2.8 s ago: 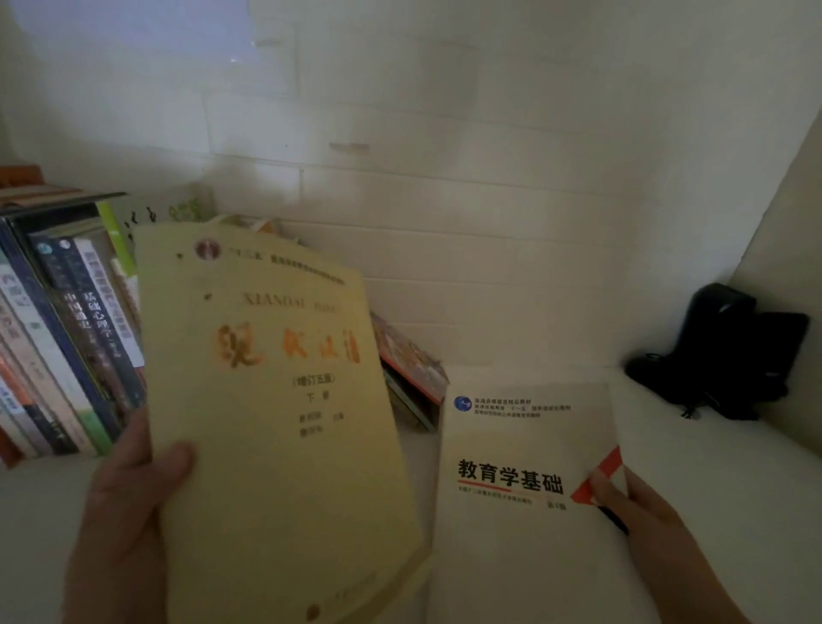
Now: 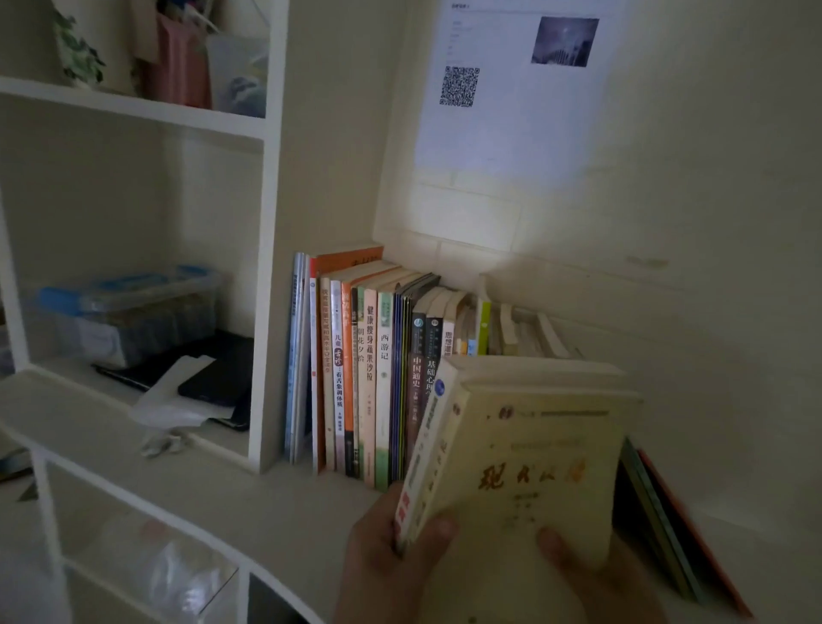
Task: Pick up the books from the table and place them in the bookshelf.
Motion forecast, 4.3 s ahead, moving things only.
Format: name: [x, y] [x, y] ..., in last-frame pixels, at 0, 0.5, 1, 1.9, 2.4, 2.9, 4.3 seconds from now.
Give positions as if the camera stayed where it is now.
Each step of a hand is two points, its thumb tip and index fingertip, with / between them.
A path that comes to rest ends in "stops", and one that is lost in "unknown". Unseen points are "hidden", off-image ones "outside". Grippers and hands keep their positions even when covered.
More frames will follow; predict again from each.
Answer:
yellow Modern Chinese textbook: [527, 508] [650, 582] outside outside stops
white education textbook: [495, 373] [548, 376] [572, 494] [591, 491] [380, 456] hidden hidden
left hand: [475, 548]/[457, 482] [520, 516]/[516, 505] [541, 503]/[538, 495] [571, 573]/[562, 540] [359, 520]/[340, 501] unknown
right hand: [510, 586]/[589, 534] [629, 571]/[641, 540] outside [614, 521]/[596, 496] [407, 467]/[420, 409] unknown

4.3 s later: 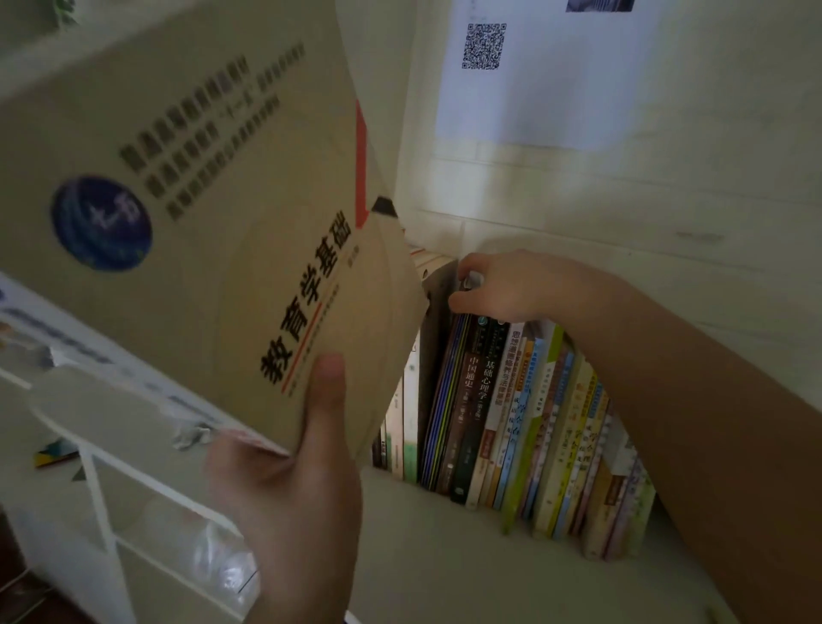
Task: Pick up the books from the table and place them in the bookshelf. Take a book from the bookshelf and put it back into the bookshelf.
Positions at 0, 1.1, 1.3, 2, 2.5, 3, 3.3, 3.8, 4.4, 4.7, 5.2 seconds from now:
white education textbook: hidden [378, 316] [262, 260] [439, 317] [428, 321] [426, 350] [425, 348] [431, 359] stops
Reader magazine with green spine: [533, 418] [533, 418] [533, 418] [533, 418] [533, 418] [533, 418] [533, 418] [533, 418] [533, 418] [533, 418] [566, 390]
bunch of thin dark booklets: hidden [453, 401] [446, 397] [465, 367] [451, 344] stops

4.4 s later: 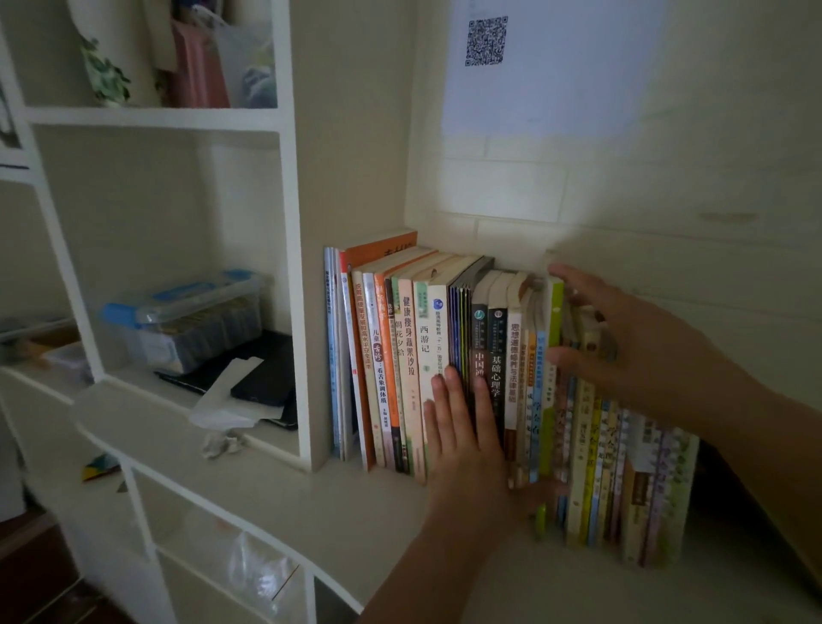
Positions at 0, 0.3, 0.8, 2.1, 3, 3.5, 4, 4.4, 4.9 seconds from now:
Reader magazine with green spine: [548, 392] [548, 392] [548, 379] [337, 451] [425, 492] [197, 396] [261, 396] [241, 368] [224, 219]
left hand: [564, 470]/[468, 376] [568, 472]/[471, 372] [555, 432]/[553, 423] [317, 505]/[315, 468] [402, 578]/[395, 526] [277, 508]/[276, 461] [275, 471]/[289, 472] [267, 498]/[254, 480] [297, 385]/[284, 377]
right hand: [540, 349]/[543, 251] [624, 291]/[605, 250] [633, 396]/[648, 327] [487, 458]/[501, 387] [606, 306]/[536, 295] [493, 223]/[476, 202] [345, 274]/[360, 277] [373, 278]/[386, 275] [404, 288]/[391, 280]

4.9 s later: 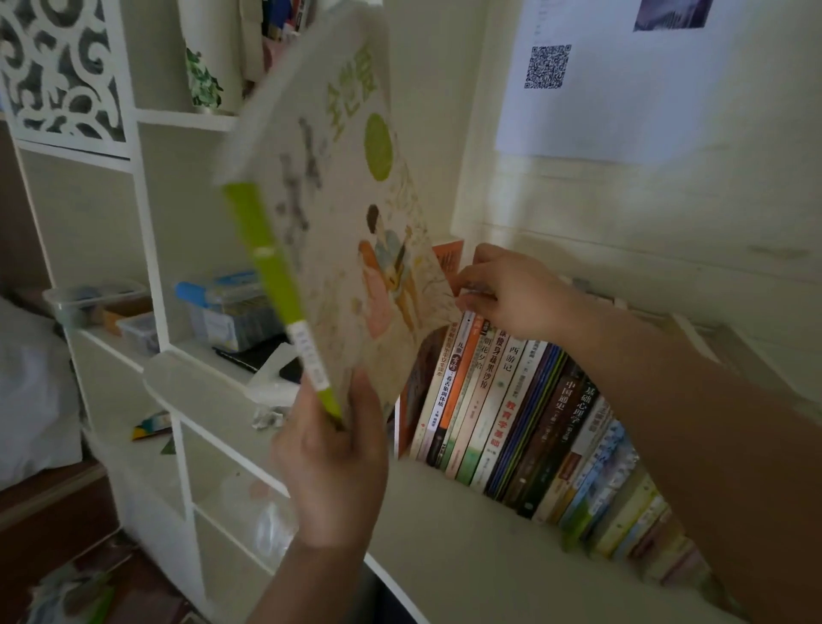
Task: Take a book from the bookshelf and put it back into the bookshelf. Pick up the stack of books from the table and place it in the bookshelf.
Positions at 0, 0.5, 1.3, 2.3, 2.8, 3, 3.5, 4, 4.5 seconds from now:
white education textbook: [509, 412] [509, 412] [509, 412] [509, 412] [565, 400] [529, 392] [478, 380] [484, 384] [522, 382]
Reader magazine with green spine: [347, 232] [372, 218] [422, 331] [398, 316] [407, 341] stops
bunch of thin dark booklets: [528, 421] [528, 421] [528, 421] [528, 421] [583, 433] [547, 405] [502, 382] [503, 338] [510, 380]
left hand: [361, 369]/[347, 361] [370, 332]/[349, 337] [428, 402]/[397, 384] [456, 424]/[392, 372] [461, 425]/[395, 371] [464, 432]/[397, 372] [425, 415]/[391, 405] [405, 409]/[402, 434] [467, 432]/[439, 415]
right hand: [452, 293]/[439, 285] [441, 300]/[431, 280] [441, 299]/[438, 273] [495, 221]/[495, 193] [653, 337]/[630, 367] [584, 285]/[565, 303] [514, 276]/[508, 275] [463, 366]/[503, 287] [743, 322]/[736, 297]

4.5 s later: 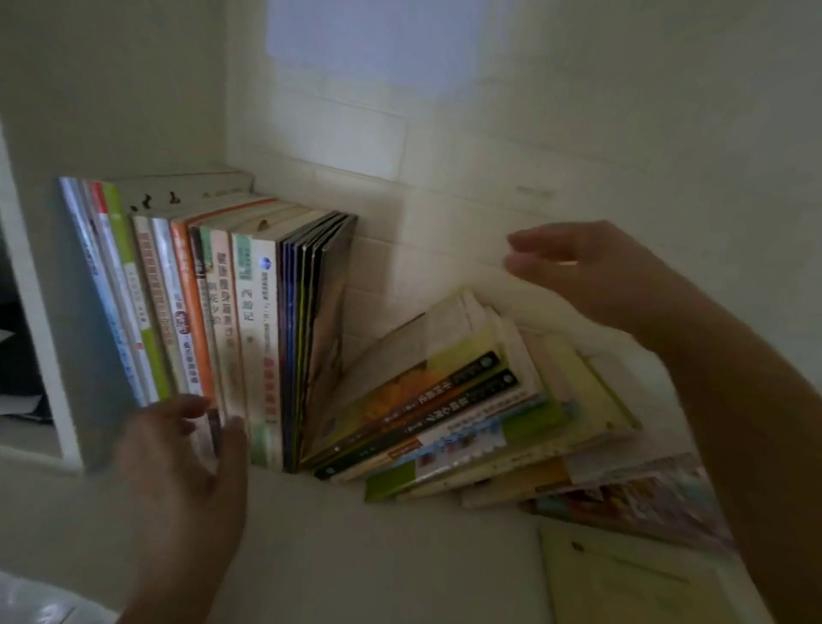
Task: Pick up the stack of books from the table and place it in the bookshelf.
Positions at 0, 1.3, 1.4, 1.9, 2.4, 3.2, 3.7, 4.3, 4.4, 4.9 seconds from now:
yellow Modern Chinese textbook: [527, 457] [420, 377] [418, 378] [410, 366] [409, 354] [416, 376] [416, 376] [439, 379] [448, 375] [431, 374]
bunch of dark and white textbooks: [417, 414] [331, 343] [330, 343] [338, 338] [374, 292] stops
bunch of thin colorful books: [475, 450] [405, 379] [403, 379] [422, 379] [435, 362] [449, 385] [448, 384] [473, 373] [481, 376] [483, 371]
left hand: [237, 415]/[203, 401] [375, 401]/[321, 363] [376, 403]/[324, 375] [359, 374]/[319, 412] [397, 357]/[382, 361] [384, 348]/[382, 281] [410, 363]/[387, 279] [474, 385]/[432, 270] [478, 390]/[448, 289] [453, 385]/[441, 340]
right hand: [500, 254]/[498, 231] [364, 454]/[434, 343] [360, 440]/[430, 347] [380, 408]/[439, 347] [390, 389]/[431, 331] [402, 401]/[436, 349] [411, 397]/[426, 361] [447, 381]/[449, 361] [454, 383]/[455, 361] [453, 386]/[462, 351]

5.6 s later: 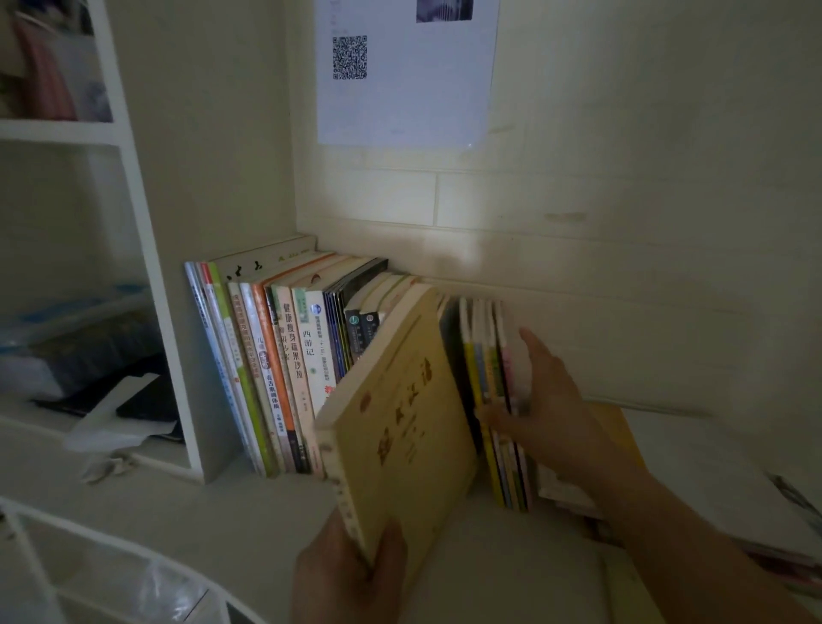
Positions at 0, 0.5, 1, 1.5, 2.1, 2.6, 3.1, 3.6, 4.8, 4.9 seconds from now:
yellow Modern Chinese textbook: [405, 437] [334, 433] [356, 447] [419, 312] [436, 396] [407, 386] [410, 394] stops
bunch of thin colorful books: [495, 392] [473, 437] [498, 448] [501, 446] [498, 434] [458, 416] [466, 414] [474, 407] stops
stack of books with orange and white cover: [687, 476] [687, 476] [687, 476] [687, 476] [687, 476] [687, 476] [687, 476] [680, 485] [601, 415] [588, 407]
left hand: [416, 525]/[382, 473] [341, 517]/[326, 499] [353, 545]/[344, 519] [406, 390]/[386, 350] [437, 418]/[409, 446] [420, 444]/[414, 449] [420, 465]/[415, 458] [638, 557]/[615, 474] [606, 446]/[534, 374] [599, 441]/[533, 367]
right hand: [472, 403]/[513, 325] [399, 337]/[386, 314] [465, 350]/[481, 326] [474, 357]/[485, 318] [458, 364]/[475, 316] [427, 382]/[465, 312] [460, 404]/[467, 364] outside [609, 338]/[625, 321] [601, 352]/[605, 340]

